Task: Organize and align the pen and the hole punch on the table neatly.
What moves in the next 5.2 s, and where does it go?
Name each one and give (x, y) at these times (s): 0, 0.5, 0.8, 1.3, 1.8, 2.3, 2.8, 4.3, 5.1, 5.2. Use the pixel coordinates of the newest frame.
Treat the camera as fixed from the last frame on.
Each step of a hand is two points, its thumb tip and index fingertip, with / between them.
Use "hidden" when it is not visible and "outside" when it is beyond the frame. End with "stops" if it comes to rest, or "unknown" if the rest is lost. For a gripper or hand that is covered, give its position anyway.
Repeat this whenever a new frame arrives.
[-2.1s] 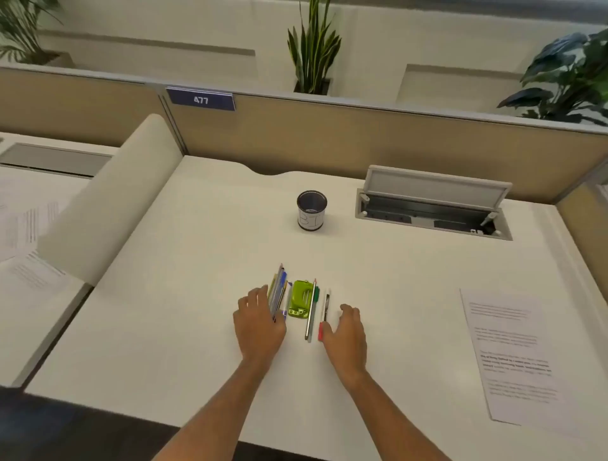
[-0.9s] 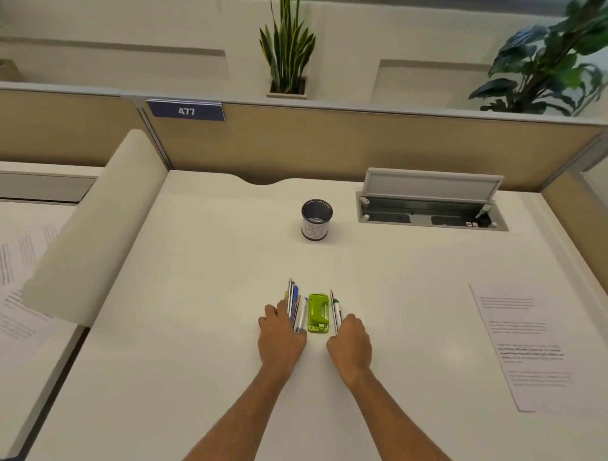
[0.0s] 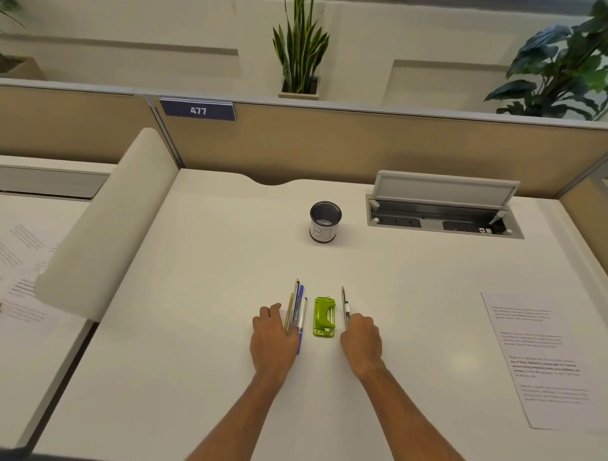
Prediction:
bunch of yellow and silver pencils: (293, 307) (293, 308) (292, 310) (291, 295) (292, 289) (295, 289) (224, 289) (160, 306) (156, 307) (157, 312)
green pen and silver pencil bunch: (345, 309) (343, 308) (344, 309) (347, 309) (350, 319) (348, 315) (271, 303) (186, 297) (185, 308) (185, 308)
white marker with red cap: hidden hidden hidden hidden (353, 333) (351, 329) (279, 317) (183, 324) (185, 324) (198, 304)
left hand: (293, 324)/(279, 306) (300, 320)/(284, 322) (286, 324)/(281, 320) (287, 314)/(284, 304) (289, 308)/(285, 297) (279, 312)/(281, 299) (223, 311)/(226, 320) (164, 315)/(163, 319) (165, 312)/(160, 311) (188, 310)/(184, 307)
right hand: (351, 331)/(351, 327) (347, 328)/(351, 323) (347, 330)/(352, 324) (343, 328)/(350, 328) (349, 333)/(354, 335) (346, 329)/(349, 331) (271, 318)/(277, 319) (186, 314)/(186, 320) (226, 302)/(224, 311) (265, 301)/(262, 308)

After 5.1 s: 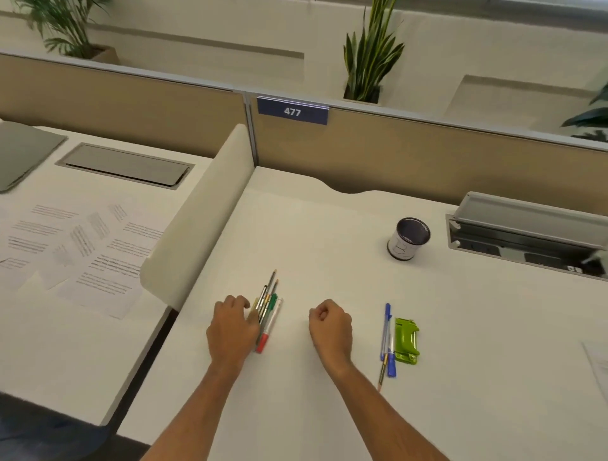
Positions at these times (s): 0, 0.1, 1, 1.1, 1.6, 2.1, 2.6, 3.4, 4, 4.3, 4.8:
bunch of blue pens: (389, 340) (389, 340) (394, 333) (394, 333) (384, 322) (377, 320) (367, 322) (284, 298) (283, 304) stops
white marker with red cap: (270, 326) (284, 308) (295, 332) (295, 332) (314, 325) (318, 333) (293, 321) (253, 299) (249, 300) stops
left hand: (252, 311)/(248, 309) (275, 313)/(273, 310) (381, 354)/(374, 354) (378, 357)/(374, 351) (315, 334)/(312, 328) (316, 341)/(306, 346) (289, 331)/(281, 336) (251, 305)/(246, 315) (248, 309)/(243, 313) (246, 313)/(243, 308) (249, 312)/(247, 306)
right hand: (316, 311)/(315, 320) (356, 316)/(354, 324) (385, 347)/(400, 350) (383, 343)/(398, 347) (387, 336)/(388, 333) (388, 332)/(387, 325) (380, 339)/(378, 335) (280, 312)/(281, 312) (276, 300)/(279, 313) (275, 301)/(282, 310) (278, 301)/(286, 311)

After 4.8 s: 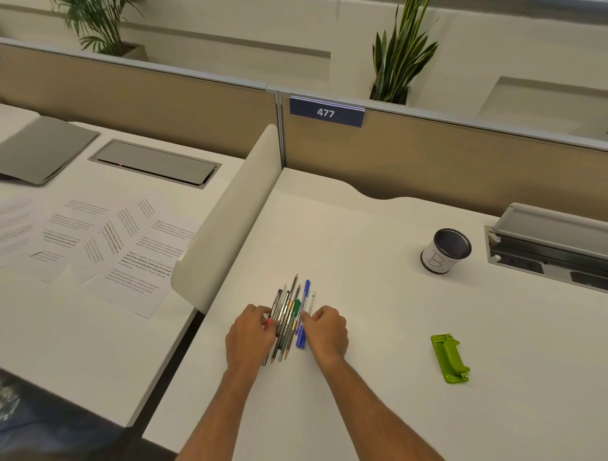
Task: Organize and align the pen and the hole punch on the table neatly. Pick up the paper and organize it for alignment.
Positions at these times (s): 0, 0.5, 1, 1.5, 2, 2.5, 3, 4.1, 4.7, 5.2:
left hand: (272, 320)/(269, 313) (272, 317)/(265, 306) (267, 314)/(263, 306) (389, 286)/(394, 297) outside outside outside outside outside outside
right hand: (302, 310)/(310, 321) (309, 310)/(313, 320) (316, 306)/(318, 321) (397, 297)/(389, 312) outside outside outside outside outside outside

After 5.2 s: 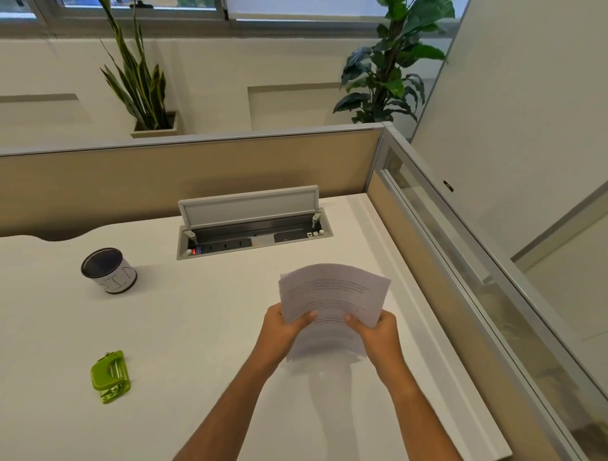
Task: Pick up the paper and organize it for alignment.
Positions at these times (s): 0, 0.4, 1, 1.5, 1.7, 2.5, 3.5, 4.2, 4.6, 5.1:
printed paper sheets: (331, 310) (334, 301) (335, 310) (332, 303) (326, 314) (336, 293) (330, 325) (333, 319) (331, 322) (340, 307)
left hand: (315, 305)/(313, 291) (314, 305)/(314, 288) (311, 311)/(313, 301) (311, 309)/(312, 298) (305, 295)/(277, 251) (297, 278)/(298, 265) (288, 322)/(285, 312) (285, 317)/(286, 306) (281, 322)/(250, 281) (314, 294)/(316, 299)
right hand: (345, 313)/(350, 303) (346, 310)/(352, 295) (346, 317)/(351, 303) (348, 314)/(351, 303) (357, 309)/(360, 321) (392, 310)/(397, 292) (374, 329)/(378, 318) (377, 327)/(379, 316) (380, 327)/(380, 314) (377, 294)/(387, 262)

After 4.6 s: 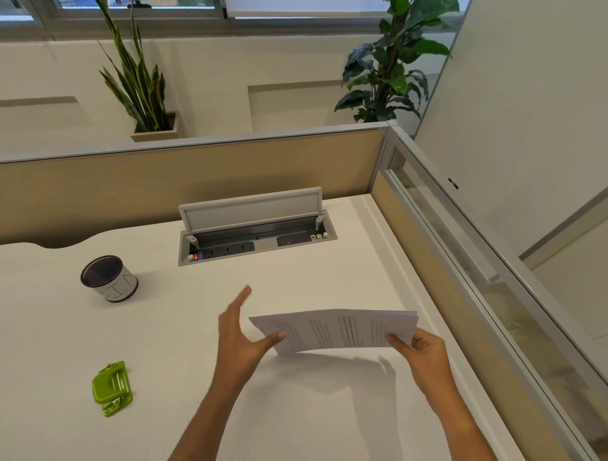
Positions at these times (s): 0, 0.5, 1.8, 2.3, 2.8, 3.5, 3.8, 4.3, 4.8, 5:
printed paper sheets: (337, 330) (348, 318) (342, 340) (334, 342) (342, 334) (345, 347) (344, 344) (342, 345) (330, 329) (322, 329)
left hand: (286, 332)/(253, 289) (320, 306)/(322, 311) (326, 345)/(319, 325) (299, 333)/(274, 291) (304, 314)/(310, 315) (293, 347)/(295, 343) (292, 347)/(292, 340) (300, 334)/(293, 302) (306, 309)/(309, 304) (292, 315)/(295, 309)
right hand: (389, 336)/(388, 323) (386, 304)/(397, 272) (358, 350)/(361, 337) (373, 337)/(363, 333) (386, 325)/(379, 324) (389, 355)/(392, 342) (391, 351)/(393, 337) (392, 339)/(388, 333) (371, 323)/(395, 277) (355, 331)/(361, 307)

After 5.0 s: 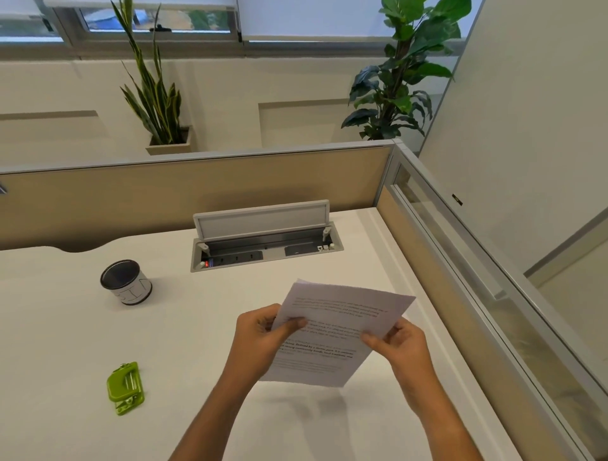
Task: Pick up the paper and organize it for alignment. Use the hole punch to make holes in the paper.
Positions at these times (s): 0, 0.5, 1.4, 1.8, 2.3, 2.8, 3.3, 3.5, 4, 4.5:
green hole punch: (125, 388) (125, 388) (125, 388) (125, 388) (126, 386) (141, 387) (145, 397) stops
printed paper sheets: (330, 333) (303, 354) (190, 368) (188, 361) (179, 367) (192, 372) (190, 386) (189, 389) (191, 392) (190, 395)
left hand: (302, 318)/(304, 313) (273, 342)/(272, 343) (127, 359)/(136, 357) (102, 384)/(94, 380) (118, 383)/(110, 389) (133, 386)/(125, 386) (136, 397)/(129, 397) stops
right hand: (361, 335)/(367, 313) (336, 349)/(333, 334) (226, 349)/(222, 340) (216, 342)/(209, 335) (207, 348)/(201, 342) (221, 356)/(215, 350) (221, 369)/(215, 362) (220, 373)/(216, 365) (220, 364)/(220, 375) (236, 376)/(230, 378)

